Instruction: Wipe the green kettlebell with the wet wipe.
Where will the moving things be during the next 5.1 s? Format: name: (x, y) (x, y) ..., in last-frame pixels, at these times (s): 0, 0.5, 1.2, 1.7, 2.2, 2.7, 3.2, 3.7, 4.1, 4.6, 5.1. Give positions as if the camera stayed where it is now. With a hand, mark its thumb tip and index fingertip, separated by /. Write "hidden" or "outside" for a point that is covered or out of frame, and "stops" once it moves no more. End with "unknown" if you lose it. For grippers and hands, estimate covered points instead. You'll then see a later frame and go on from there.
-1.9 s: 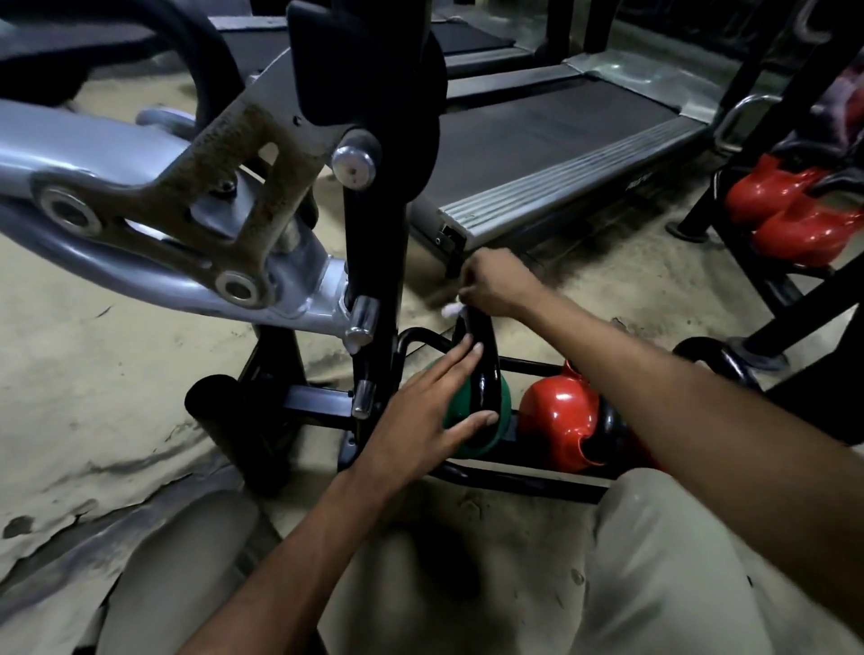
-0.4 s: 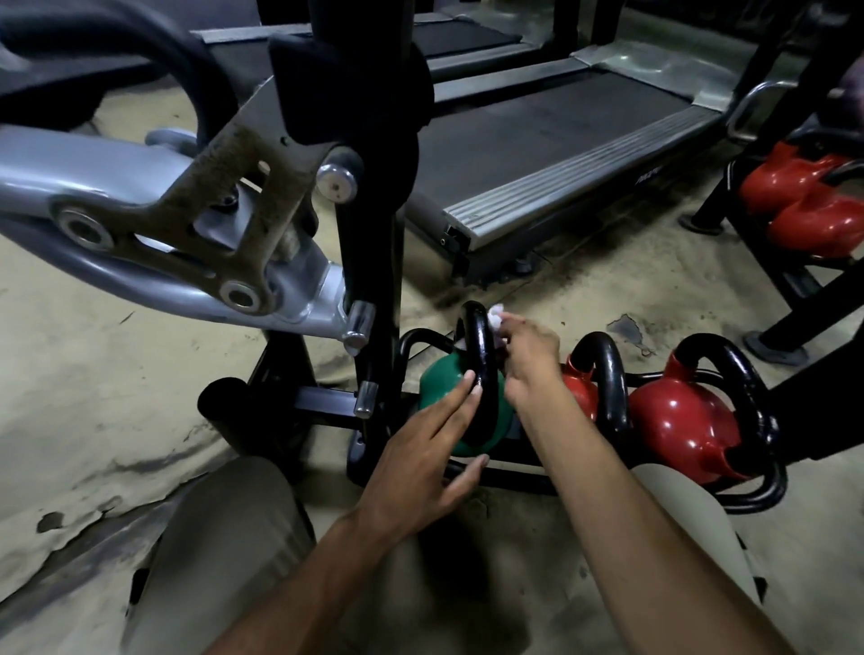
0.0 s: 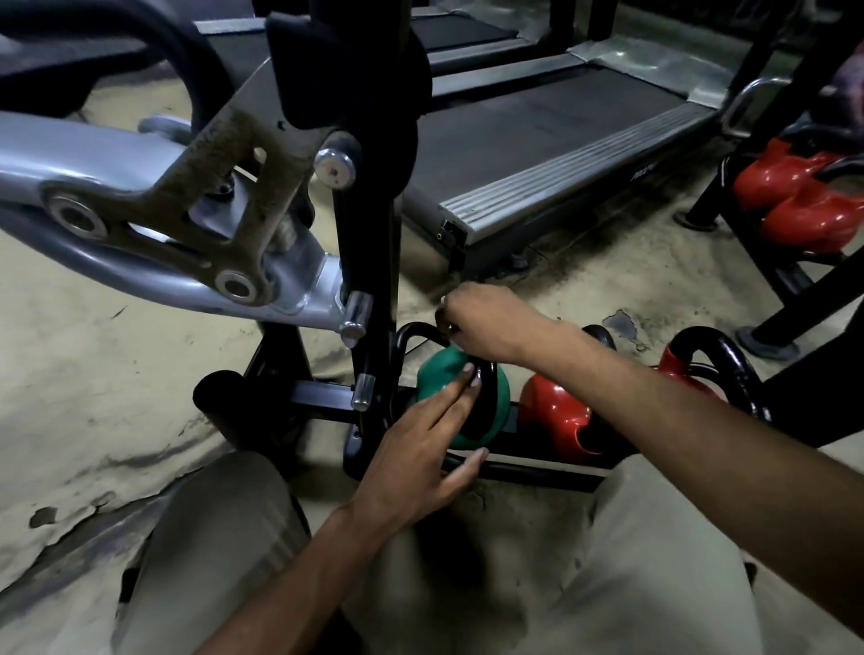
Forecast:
white wet wipe: (471, 325) (444, 344) (451, 328) (494, 321) (475, 344) (457, 368) (450, 344) (457, 335) (452, 366) (459, 368) (467, 371)
left hand: (484, 448)/(473, 375) (484, 447)/(473, 375) (478, 446)/(473, 386) (480, 451)/(477, 392) (480, 451)/(477, 395) (475, 458)/(474, 403) (476, 474)/(475, 416) (475, 470)/(476, 418) (473, 469)/(473, 414) (472, 481)/(474, 429) (464, 487)/(459, 428)
right hand: (456, 324)/(452, 324) (480, 345)/(465, 346) (464, 323)/(465, 325) (495, 336)/(490, 332) (455, 358)/(450, 348) (496, 352)/(475, 358) (485, 339)/(474, 335) (453, 356)/(463, 359) (491, 365)/(475, 359) (457, 381)/(456, 377) (470, 378)/(466, 369)

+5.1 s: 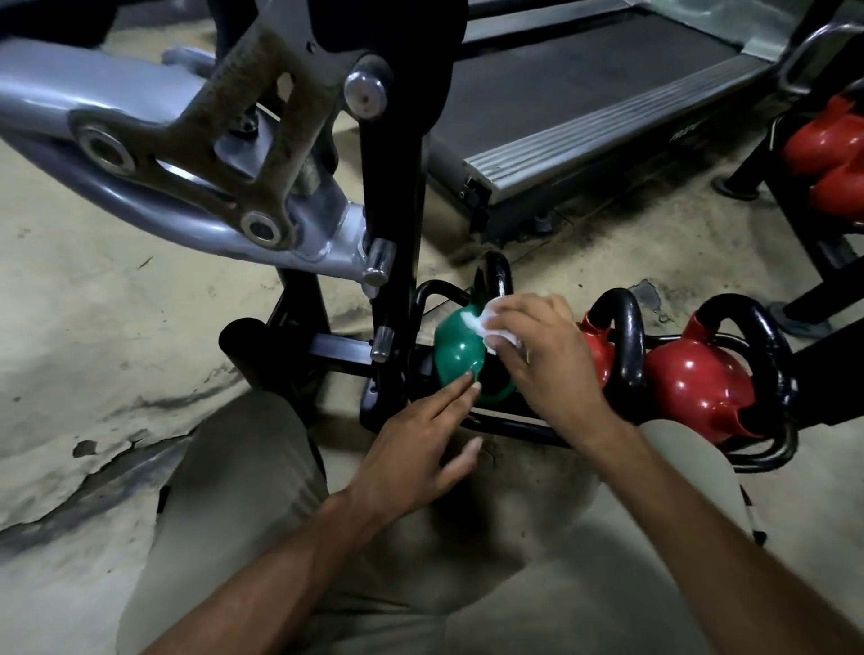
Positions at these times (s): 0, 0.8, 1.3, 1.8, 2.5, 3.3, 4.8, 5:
white wet wipe: (487, 325) (474, 312) (494, 344) (478, 342) (489, 359) (502, 378) (491, 358) (488, 366)
left hand: (479, 438)/(477, 382) (468, 432)/(471, 364) (465, 417)/(468, 361) (461, 414)/(466, 359) (457, 422)/(464, 362) (473, 400)/(468, 351) (466, 410)/(477, 374) (460, 408)/(473, 375)
right hand: (490, 333)/(487, 324) (471, 350)/(482, 348) (496, 360)/(493, 357) (510, 341)/(492, 325) (470, 368)/(488, 365) (503, 400)/(504, 389) (489, 367)/(485, 362) (478, 363)/(485, 355)

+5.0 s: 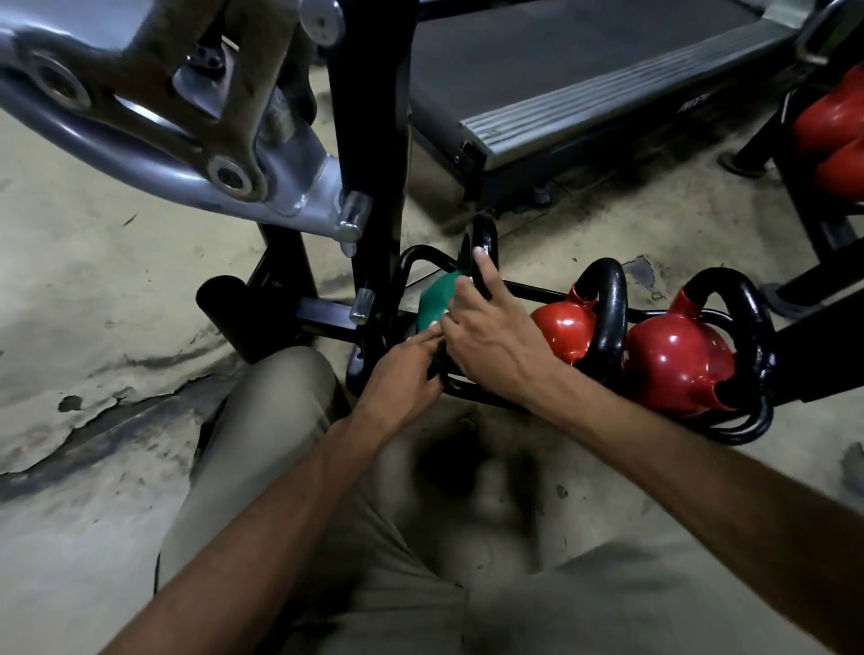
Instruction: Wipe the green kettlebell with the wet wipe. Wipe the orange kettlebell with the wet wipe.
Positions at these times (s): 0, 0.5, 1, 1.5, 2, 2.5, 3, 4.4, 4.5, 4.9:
white wet wipe: (466, 331) (459, 352) (496, 290) (477, 214) (463, 309) (612, 323) (661, 276) (624, 292) (584, 290) (568, 277)
left hand: (439, 373)/(453, 341) (436, 376)/(451, 326) (450, 372)/(450, 327) (452, 370)/(451, 324) (454, 360)/(456, 322) (624, 324)/(614, 311) (656, 313)/(638, 278) (611, 354)/(645, 288) (609, 361)/(639, 294) (616, 364)/(631, 299)
right hand: (457, 328)/(465, 321) (486, 359)/(474, 354) (499, 294)/(478, 298) (478, 221)/(474, 226) (490, 322)/(466, 321) (624, 304)/(624, 296) (677, 275)/(676, 274) (589, 262)/(587, 270) (609, 257)/(609, 277) (602, 293)/(577, 289)

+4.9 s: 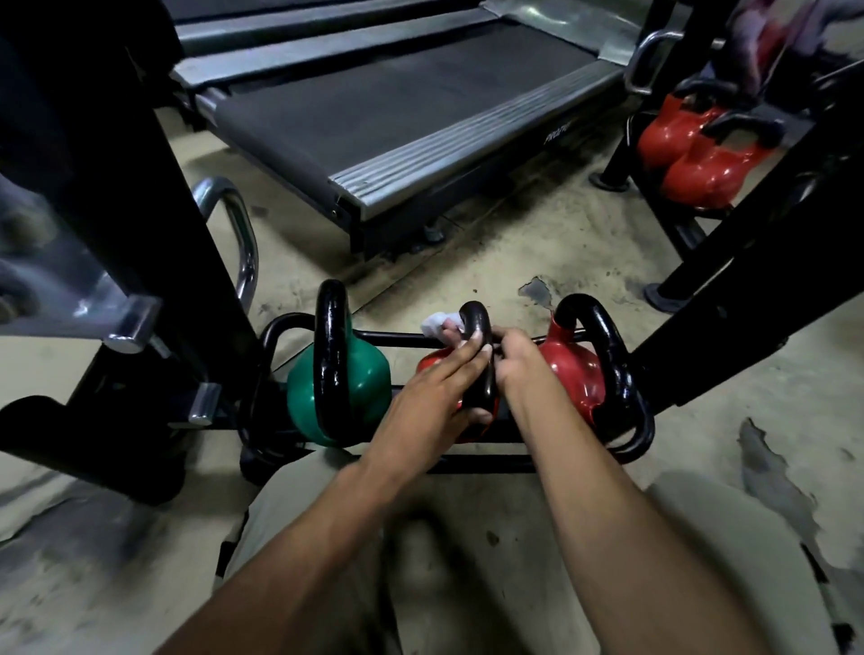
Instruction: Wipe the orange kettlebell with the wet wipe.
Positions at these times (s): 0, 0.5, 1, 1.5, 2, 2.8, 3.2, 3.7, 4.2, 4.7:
white wet wipe: (440, 324) (442, 319) (444, 315) (457, 328) (454, 328) (463, 299) (456, 318) (484, 315) (458, 343) (477, 322)
left hand: (489, 414)/(490, 344) (490, 416)/(483, 347) (492, 415)/(487, 343) (489, 413)/(486, 343) (490, 414)/(487, 344) (492, 416)/(485, 342) (489, 412)/(486, 341) (473, 426)/(482, 371) (468, 425)/(481, 381) (467, 444)/(482, 394)
right hand: (477, 334)/(450, 336) (482, 329)/(477, 329) (445, 316)/(442, 313) (448, 312)/(460, 311) (453, 310)/(460, 302) (474, 295)/(485, 300) (466, 304)/(470, 304) (489, 328)/(476, 325) (464, 326)/(475, 328) (482, 335)/(472, 330)

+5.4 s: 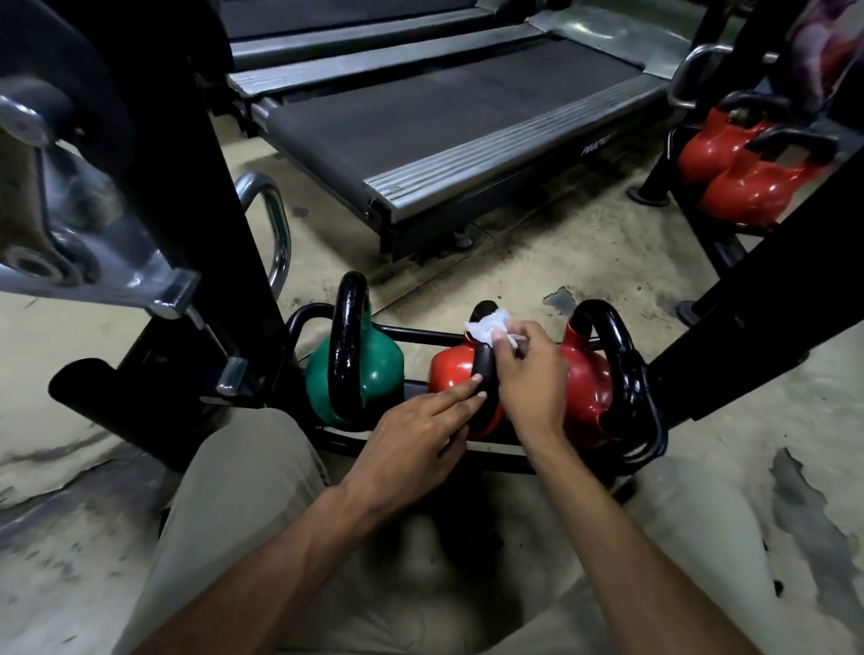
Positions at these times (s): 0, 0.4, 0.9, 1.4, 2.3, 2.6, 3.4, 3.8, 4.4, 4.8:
white wet wipe: (491, 328) (490, 329) (471, 329) (466, 340) (504, 341) (473, 344) (467, 357) (506, 358) hidden hidden
left hand: (464, 426)/(483, 391) (460, 436)/(480, 398) (458, 442)/(476, 407) (472, 433)/(484, 397) (474, 438)/(483, 395) (467, 453)/(480, 412) (466, 460)/(480, 417) stops
right hand: (504, 332)/(501, 337) (501, 338)/(490, 335) (468, 338)/(471, 336) (493, 357)/(472, 351) (509, 351)/(503, 355) (500, 348)/(482, 347) (473, 341)/(474, 343) (507, 368)/(502, 368) (467, 357)/(471, 357) (466, 357)/(475, 368)

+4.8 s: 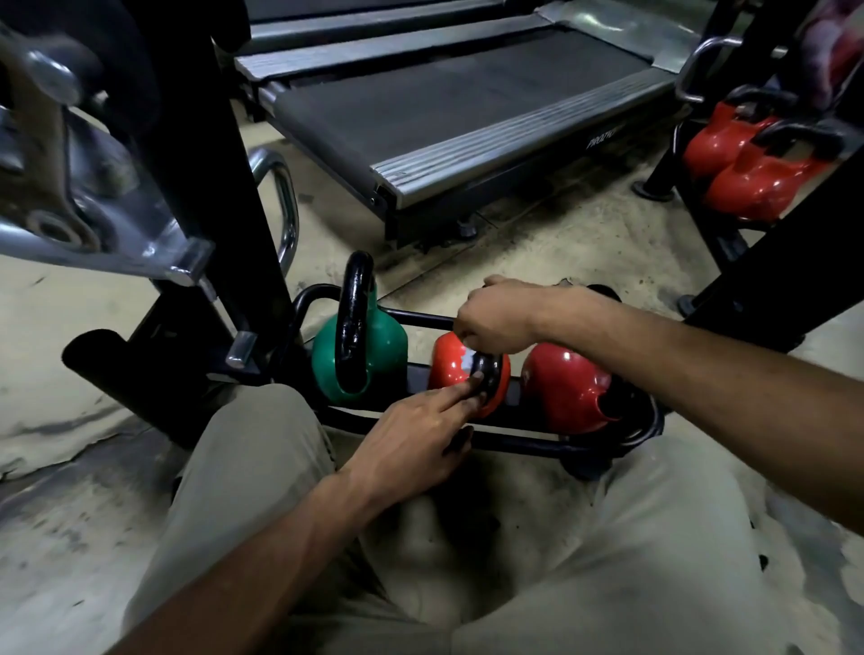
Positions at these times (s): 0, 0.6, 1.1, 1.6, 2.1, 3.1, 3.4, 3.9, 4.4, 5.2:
white wet wipe: hidden (478, 346) (473, 356) (467, 368) (502, 352) (464, 404) (488, 404) (466, 366) (459, 361) (498, 336)
left hand: (469, 435)/(481, 394) (470, 417)/(482, 383) (466, 428)/(475, 395) (456, 428)/(458, 388) (462, 422)/(463, 370) (452, 437)/(458, 371) (458, 437)/(460, 369) (458, 432)/(464, 381) (451, 440)/(463, 389) (467, 415)/(462, 367)
right hand: (470, 335)/(479, 346) (498, 355)/(490, 343) (462, 363)/(479, 365) (475, 366)/(476, 364) (505, 362)/(509, 360) (482, 397)/(478, 401) (505, 402)/(499, 399) (496, 372)/(475, 350) (467, 385)/(464, 380) (497, 338)/(499, 333)

